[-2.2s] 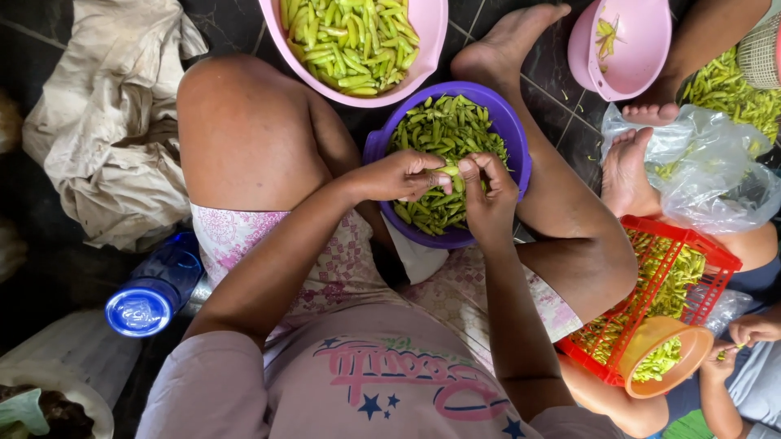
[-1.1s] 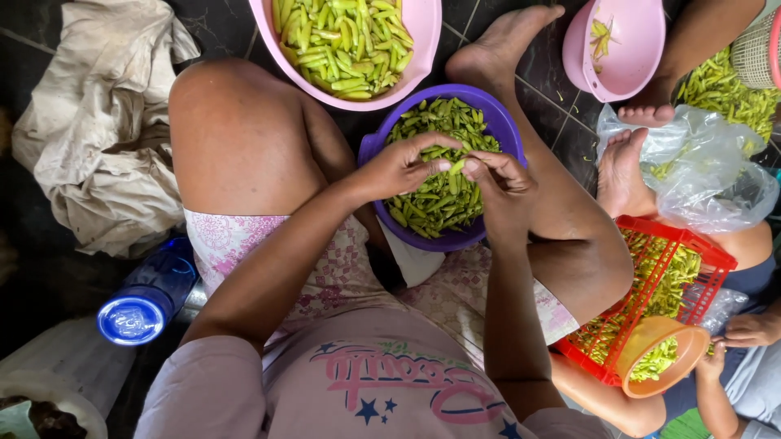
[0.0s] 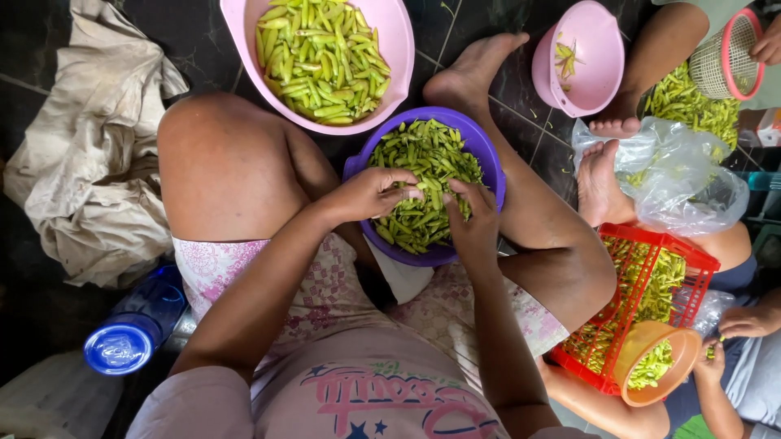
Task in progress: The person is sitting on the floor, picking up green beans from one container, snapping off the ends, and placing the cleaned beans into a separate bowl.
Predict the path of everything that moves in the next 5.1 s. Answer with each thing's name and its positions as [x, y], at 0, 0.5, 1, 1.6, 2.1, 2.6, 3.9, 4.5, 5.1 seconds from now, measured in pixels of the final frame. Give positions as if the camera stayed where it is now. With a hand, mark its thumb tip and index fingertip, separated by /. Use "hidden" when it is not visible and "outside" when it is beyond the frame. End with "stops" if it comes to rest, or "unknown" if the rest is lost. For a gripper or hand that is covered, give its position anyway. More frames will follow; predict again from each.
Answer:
green pod: hidden hidden [434, 178] [435, 185] [401, 130] hidden hidden hidden hidden
green pod: hidden hidden hidden hidden hidden [419, 191] [421, 182] [399, 157] hidden
left hand: [409, 193]/[421, 187] [364, 109]/[353, 67] [419, 181]/[429, 176] [420, 186]/[429, 185] [390, 141]/[399, 135] [411, 180]/[429, 149] [417, 174]/[419, 182] [403, 156]/[402, 157] [423, 194]/[424, 191]
right hand: [448, 193]/[451, 176] [446, 193]/[454, 174] [445, 176]/[452, 169] [442, 183]/[442, 182] [424, 201]/[438, 188] [439, 196]/[438, 189] [428, 190]/[429, 170] [436, 184]/[430, 181] [444, 202]/[436, 189]

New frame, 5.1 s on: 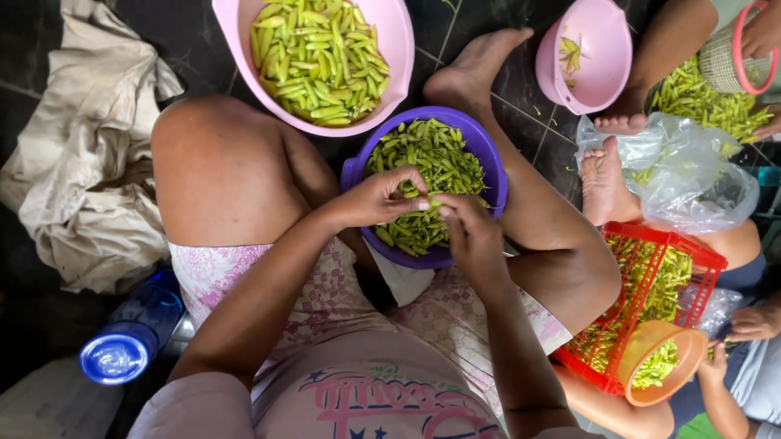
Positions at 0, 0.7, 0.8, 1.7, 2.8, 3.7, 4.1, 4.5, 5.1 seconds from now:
green pod: [433, 201] [421, 204] [422, 204] [404, 206] hidden hidden hidden hidden hidden
green pod: hidden hidden hidden hidden hidden [434, 175] [402, 215] [401, 222] [404, 206]
left hand: [424, 200]/[425, 196] [413, 202]/[417, 198] [413, 201]/[418, 197] [418, 221]/[414, 218] [404, 218]/[408, 204] [399, 213]/[407, 203] [402, 216]/[406, 207] [400, 222]/[408, 215] [409, 213]/[396, 231]
right hand: [446, 207]/[437, 194] [431, 201]/[438, 197] [433, 199]/[439, 197] [445, 204]/[440, 186] [448, 198]/[448, 182] [451, 185]/[450, 167] [422, 218]/[417, 209] [419, 218]/[416, 219] [417, 197]/[420, 187]

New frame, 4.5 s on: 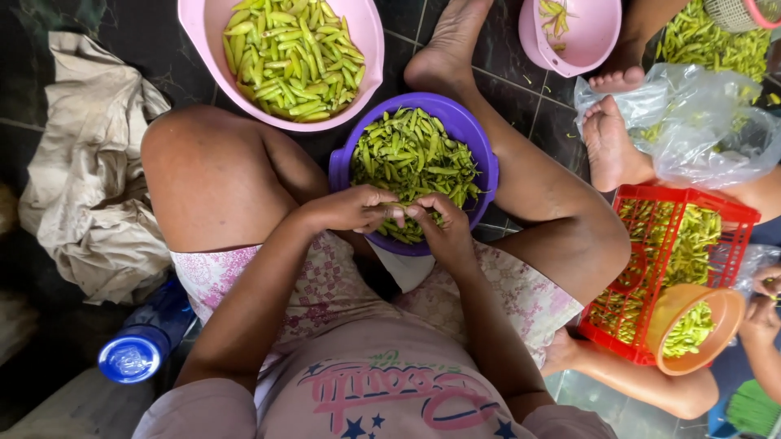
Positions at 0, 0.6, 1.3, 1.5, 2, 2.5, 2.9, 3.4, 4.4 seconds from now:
green pod: [398, 211] [394, 194] hidden hidden hidden hidden hidden hidden hidden
green pod: hidden hidden hidden hidden hidden [384, 185] [389, 181] [372, 166] hidden
left hand: [396, 211]/[408, 203] [399, 201]/[390, 220] [381, 186]/[388, 196] [377, 179]/[384, 191] [373, 179]/[381, 192] [377, 182]/[382, 195] [378, 181]/[383, 190] [368, 172]/[379, 177] [377, 171]/[380, 186]
right hand: [414, 205]/[412, 206] [411, 183]/[413, 173] [412, 203]/[406, 199] [388, 219]/[375, 214] [392, 211]/[390, 205] [399, 187]/[397, 184] [404, 184]/[396, 190] [404, 161]/[415, 155] [398, 182]/[391, 174]

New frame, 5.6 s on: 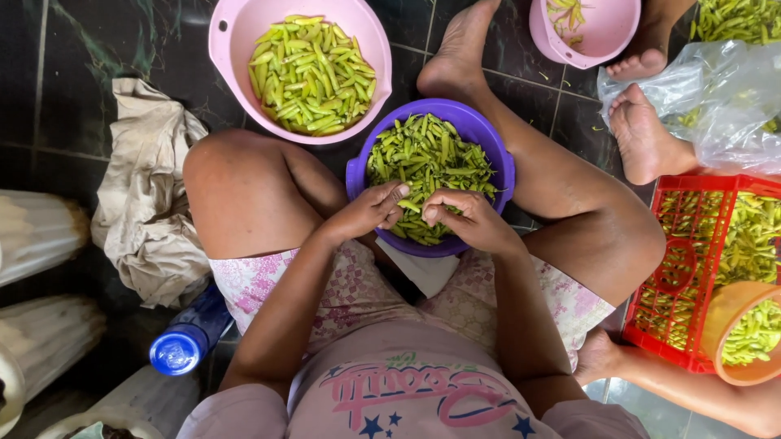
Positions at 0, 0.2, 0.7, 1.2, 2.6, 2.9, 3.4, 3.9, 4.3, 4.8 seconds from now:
green pod: [409, 205] [408, 202] [356, 134] hidden hidden hidden hidden hidden hidden hidden
green pod: hidden hidden hidden [434, 167] [347, 113] hidden hidden hidden hidden hidden
green pod: hidden hidden hidden hidden hidden [480, 139] [416, 189] [411, 198] [386, 166] [359, 141]
left hand: [403, 190]/[412, 207] [398, 186]/[411, 189] [334, 131]/[371, 137] [399, 166]/[403, 135] [339, 130]/[354, 110] [326, 128]/[322, 101] [415, 190]/[428, 179] [404, 179]/[414, 183] [366, 151]/[382, 151] [343, 136]/[355, 125]
right hand: [429, 207]/[430, 223] [443, 179]/[436, 179] [440, 152]/[446, 134] [456, 158]/[459, 153] [452, 143]/[461, 140] [481, 144]/[483, 139] [425, 193]/[420, 184] [425, 210]/[420, 213] [432, 186]/[421, 170] [442, 117]/[443, 126]

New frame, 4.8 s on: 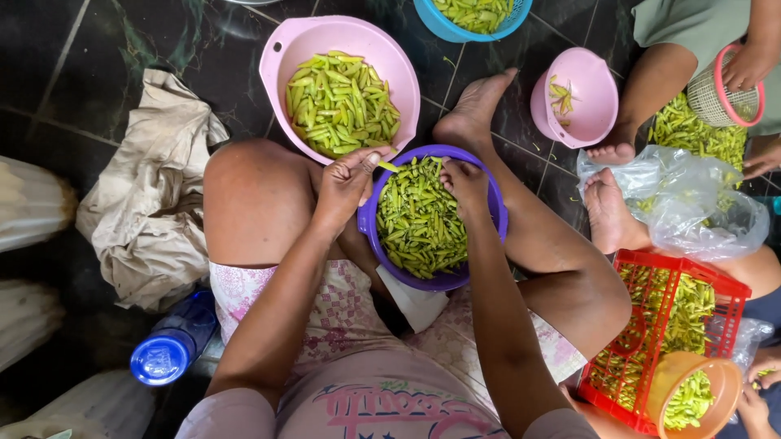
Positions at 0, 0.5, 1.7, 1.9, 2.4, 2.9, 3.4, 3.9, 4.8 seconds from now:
green pod: hidden [429, 187] [371, 152] [383, 145] stops
green pod: hidden hidden hidden hidden [431, 202] [427, 207] [407, 191] hidden hidden
green pod: hidden hidden hidden hidden hidden hidden hidden [441, 182] [408, 182]
left hand: [375, 158]/[386, 150] [408, 185]/[417, 178] [362, 146]/[370, 135] [352, 138]/[348, 114] [424, 199]/[436, 187] [419, 199]/[429, 196] [399, 177]/[416, 178] stops
right hand: [446, 159]/[443, 166] [447, 194]/[449, 184] [471, 186]/[468, 188] [461, 187]/[465, 194] [438, 212]/[435, 202] [439, 215]/[431, 220] [464, 191]/[452, 176] [443, 195]/[441, 184] [419, 195]/[416, 196]

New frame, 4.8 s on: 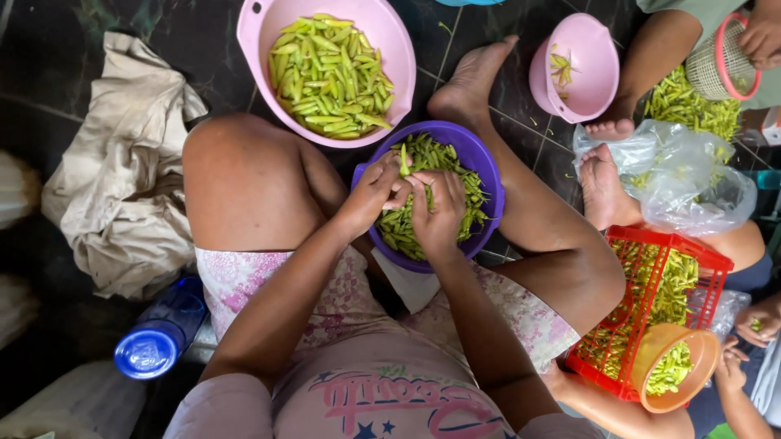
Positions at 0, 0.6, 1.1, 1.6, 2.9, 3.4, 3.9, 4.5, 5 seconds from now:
green pod: [404, 162] [366, 133] hidden hidden hidden hidden hidden hidden hidden
green pod: hidden hidden [457, 172] [420, 170] hidden hidden hidden hidden hidden
green pod: hidden hidden hidden hidden [439, 166] [421, 164] [391, 136] hidden hidden
green pod: hidden hidden hidden hidden hidden hidden hidden [425, 218] [463, 199]
left hand: [393, 160]/[412, 161] [355, 131]/[372, 130] [334, 115]/[332, 80] [419, 182]/[432, 169] [422, 176]/[429, 147] [421, 171]/[432, 166] [388, 137]/[403, 129] [372, 134]/[366, 99] [405, 166]/[416, 149]
right hand: [417, 176]/[413, 177] [440, 179]/[432, 172] [458, 178]/[463, 168] [427, 185]/[419, 184] [462, 177]/[467, 169] [444, 187]/[443, 182] [445, 184]/[449, 169] [436, 232]/[427, 206] [456, 203]/[457, 195]

